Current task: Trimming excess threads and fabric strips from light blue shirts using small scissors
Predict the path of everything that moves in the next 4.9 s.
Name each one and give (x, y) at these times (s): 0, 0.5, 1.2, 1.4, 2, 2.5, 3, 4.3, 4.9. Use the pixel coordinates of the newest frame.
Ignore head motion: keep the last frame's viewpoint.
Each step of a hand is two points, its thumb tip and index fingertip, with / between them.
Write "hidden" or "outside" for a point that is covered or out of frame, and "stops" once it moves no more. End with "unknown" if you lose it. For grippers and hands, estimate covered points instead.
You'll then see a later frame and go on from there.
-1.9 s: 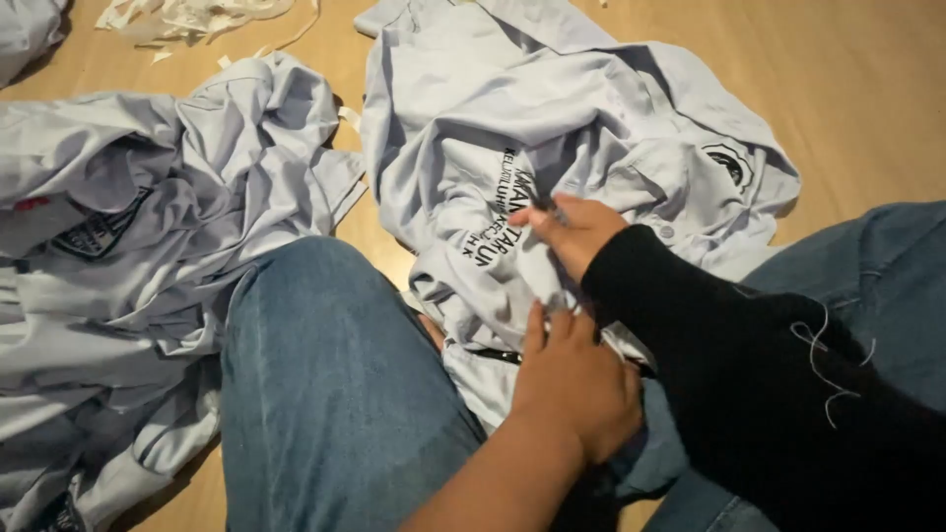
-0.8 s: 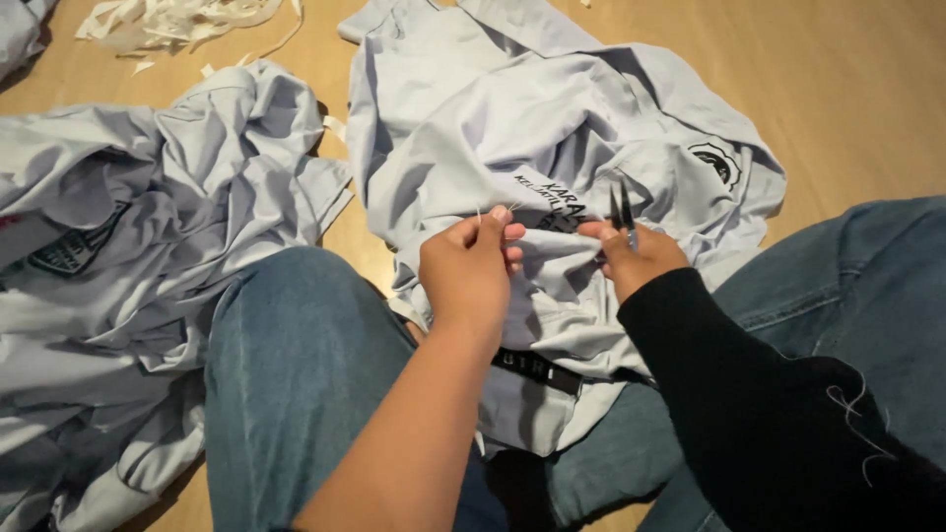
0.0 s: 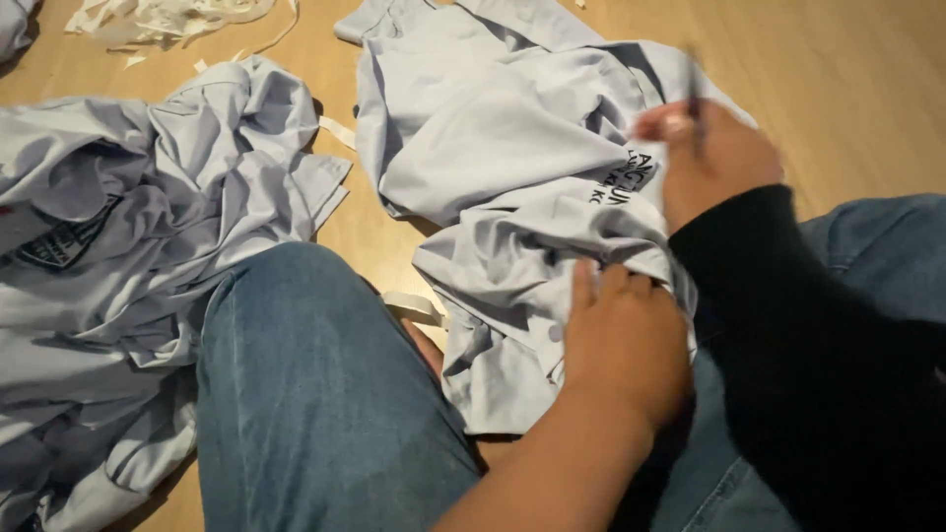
small thread snips: (693, 112) (636, 209) (677, 185) (675, 189) (680, 117) (630, 205) (679, 227) (566, 234) (657, 148)
light blue shirt with PUTRI name tag: (532, 185) (558, 191) (554, 178) (548, 176) (527, 182) (551, 185) (552, 184) (594, 169) (605, 155)
left hand: (669, 336)/(663, 309) (546, 336)/(544, 267) (523, 258)/(450, 200) (478, 225)/(415, 201) (686, 343)/(685, 331) (561, 256)/(490, 271) (400, 242)/(408, 243) (557, 299)/(545, 299) (434, 223)/(451, 207)
right hand: (680, 114)/(646, 135) (622, 218)/(609, 234) (666, 198)/(642, 212) (666, 201)/(642, 213) (632, 143)/(611, 134) (607, 223)/(581, 226) (672, 199)/(648, 195) (551, 236)/(562, 239) (642, 158)/(635, 161)

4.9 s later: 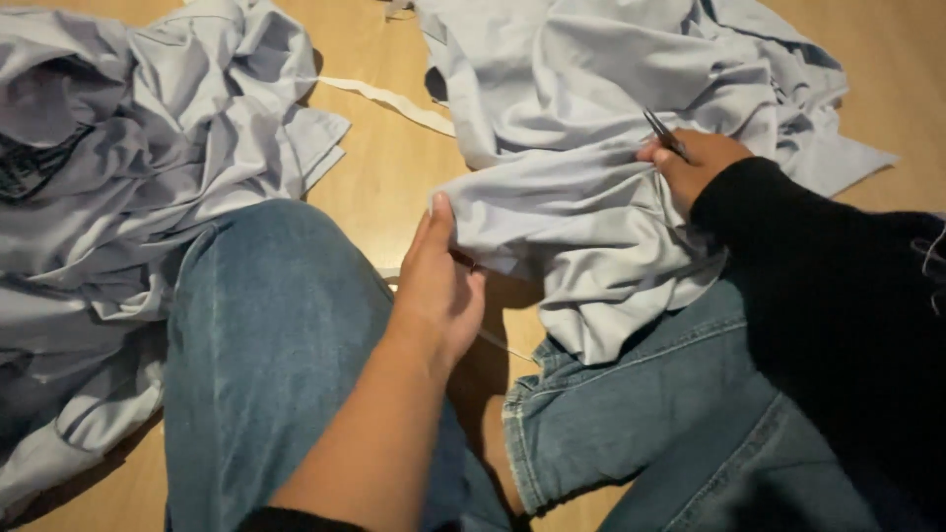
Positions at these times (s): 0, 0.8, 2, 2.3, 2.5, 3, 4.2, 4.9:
small thread snips: (668, 140) (604, 254) (696, 235) (644, 235) (632, 229) (555, 273) (569, 255) (693, 197)
light blue shirt with PUTRI name tag: (621, 140) (640, 147) (620, 131) (608, 143) (603, 155) (610, 160) (603, 168) (581, 159)
left hand: (442, 191)/(457, 177) (522, 240)/(498, 225) (454, 243)/(451, 198) (531, 312)/(510, 287) (543, 297)/(502, 312) (516, 268)/(501, 243) (449, 232)/(459, 241) (467, 304)/(450, 239)
right hand: (652, 149)/(644, 151) (591, 259)/(564, 265) (701, 213)/(668, 203) (627, 245)/(605, 245) (621, 227)/(598, 241) (552, 284)/(560, 286) (569, 266)/(565, 267) (681, 198)/(655, 204)

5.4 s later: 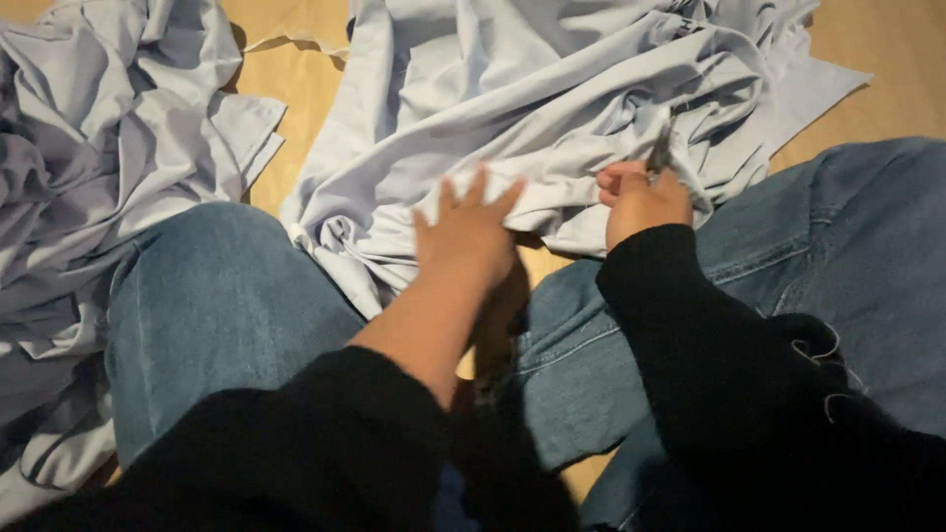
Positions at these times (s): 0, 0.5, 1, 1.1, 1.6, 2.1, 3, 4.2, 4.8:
small thread snips: (658, 160) (630, 161) (534, 235) (559, 228) (569, 236) (601, 233) (590, 241) (635, 201) (510, 205)
light blue shirt with PUTRI name tag: (540, 126) (525, 109) (514, 102) (509, 98) (505, 104) (510, 114) (519, 101) (518, 104) (510, 104)
left hand: (502, 238)/(520, 183) (501, 261)/(503, 180) (515, 220)/(500, 218) (478, 235)/(477, 224) (488, 263)/(482, 242) (517, 235)/(497, 238) (511, 176)/(454, 170) (451, 190)/(450, 202) (454, 182)/(450, 192)
right hand: (633, 178)/(606, 175) (621, 168)/(608, 176) (517, 239)/(495, 247) (549, 234)/(520, 244) (550, 245)/(525, 261) (557, 232)/(583, 238) (550, 242)/(570, 253) (613, 202)/(591, 242) (482, 156)/(485, 233)

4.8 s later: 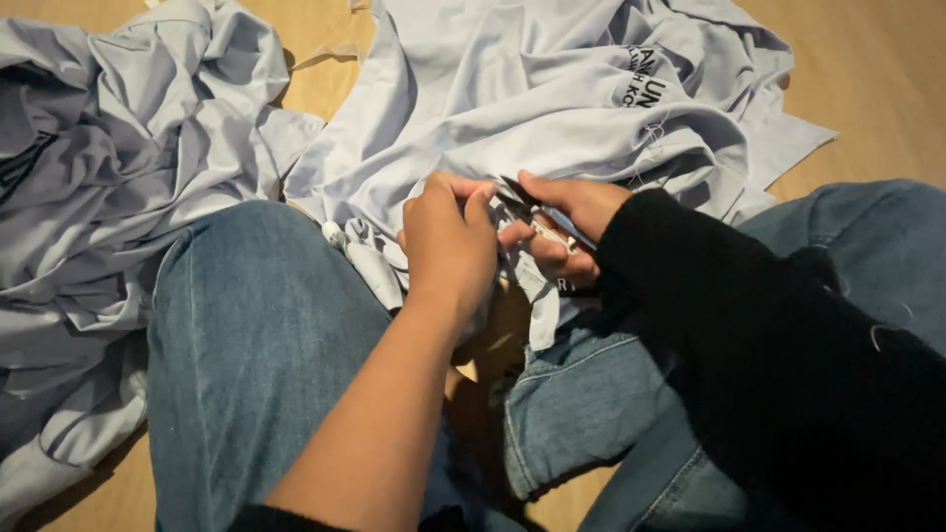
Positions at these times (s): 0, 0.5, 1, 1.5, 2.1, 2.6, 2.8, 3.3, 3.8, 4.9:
small thread snips: (540, 216) (525, 208) (577, 204) (669, 195) (686, 161) (696, 141) (698, 103) (641, 125) (477, 154) hidden
light blue shirt with PUTRI name tag: (547, 126) (550, 130) (552, 128) (548, 153) (556, 168) (560, 164) (558, 175) (546, 172) (438, 159) outside
left hand: (491, 192)/(486, 201) (483, 196)/(480, 205) (405, 202)/(418, 223) (499, 294)/(512, 245) (567, 167)/(573, 182) (584, 277)/(525, 232) (600, 349)/(552, 278) (492, 284)/(496, 262) (309, 167)/(320, 150) outside
right hand: (517, 171)/(515, 240) (514, 175)/(514, 225) (559, 149)/(540, 209) (716, 140)/(616, 177) (660, 128)/(664, 174) (670, 135)/(689, 180) (653, 106)/(677, 129) (612, 139)/(672, 123) (431, 156)/(463, 181) outside

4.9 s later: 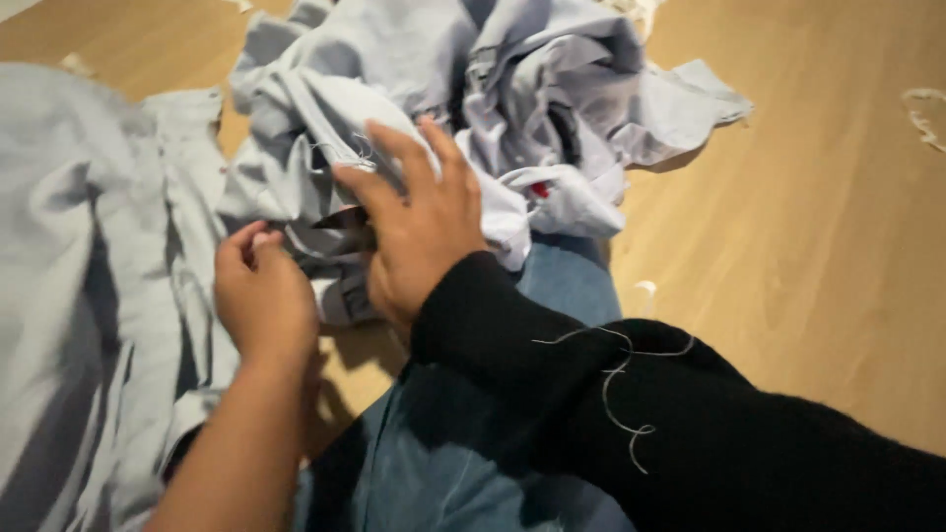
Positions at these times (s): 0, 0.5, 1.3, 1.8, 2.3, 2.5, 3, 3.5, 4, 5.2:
small thread snips: hidden (119, 323) (562, 124) (924, 299) outside outside hidden hidden hidden outside
light blue shirt with PUTRI name tag: (451, 133) (808, 104) stops
light blue shirt with SANDI name tag: (89, 296) (89, 296) (250, 144) (469, 200) (605, 252) (651, 266) (641, 298) (718, 291) outside (842, 318)
left hand: (260, 242)/(265, 225) outside outside (770, 346)/(818, 263) (872, 318)/(879, 311) outside (836, 480)/(849, 386) (737, 254)/(724, 246) outside outside
right hand: (388, 252)/(342, 173) (154, 347)/(131, 295) (502, 111)/(496, 126) (800, 299)/(814, 305) outside outside (876, 381)/(903, 434) outside outside outside

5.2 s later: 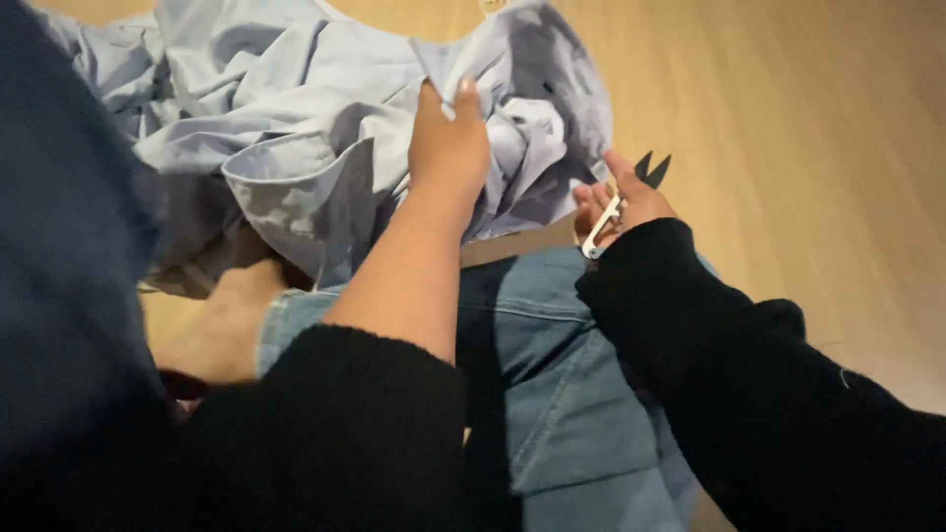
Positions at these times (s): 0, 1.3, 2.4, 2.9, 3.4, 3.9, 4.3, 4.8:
small thread snips: (624, 198) (622, 107) (539, 52) (466, 126) (465, 95) (536, 121) (571, 120) (542, 112)
light blue shirt with SANDI name tag: (399, 155) (386, 166) (376, 143) (377, 158) (377, 156) (373, 162) (369, 145) (360, 136)
left hand: (457, 76)/(427, 75) (302, 115)/(324, 141) (255, 85)/(273, 109) (255, 100)/(259, 125) (250, 134)/(244, 156) (215, 64)/(151, 50) (349, 142)/(375, 119) (455, 143)/(430, 118)
right hand: (614, 169)/(602, 157) (565, 111)/(575, 129) (500, 77)/(533, 71) (447, 163)/(453, 105) (450, 127)/(453, 94) (509, 127)/(509, 108) (543, 124)/(542, 116) (504, 116)/(514, 108)

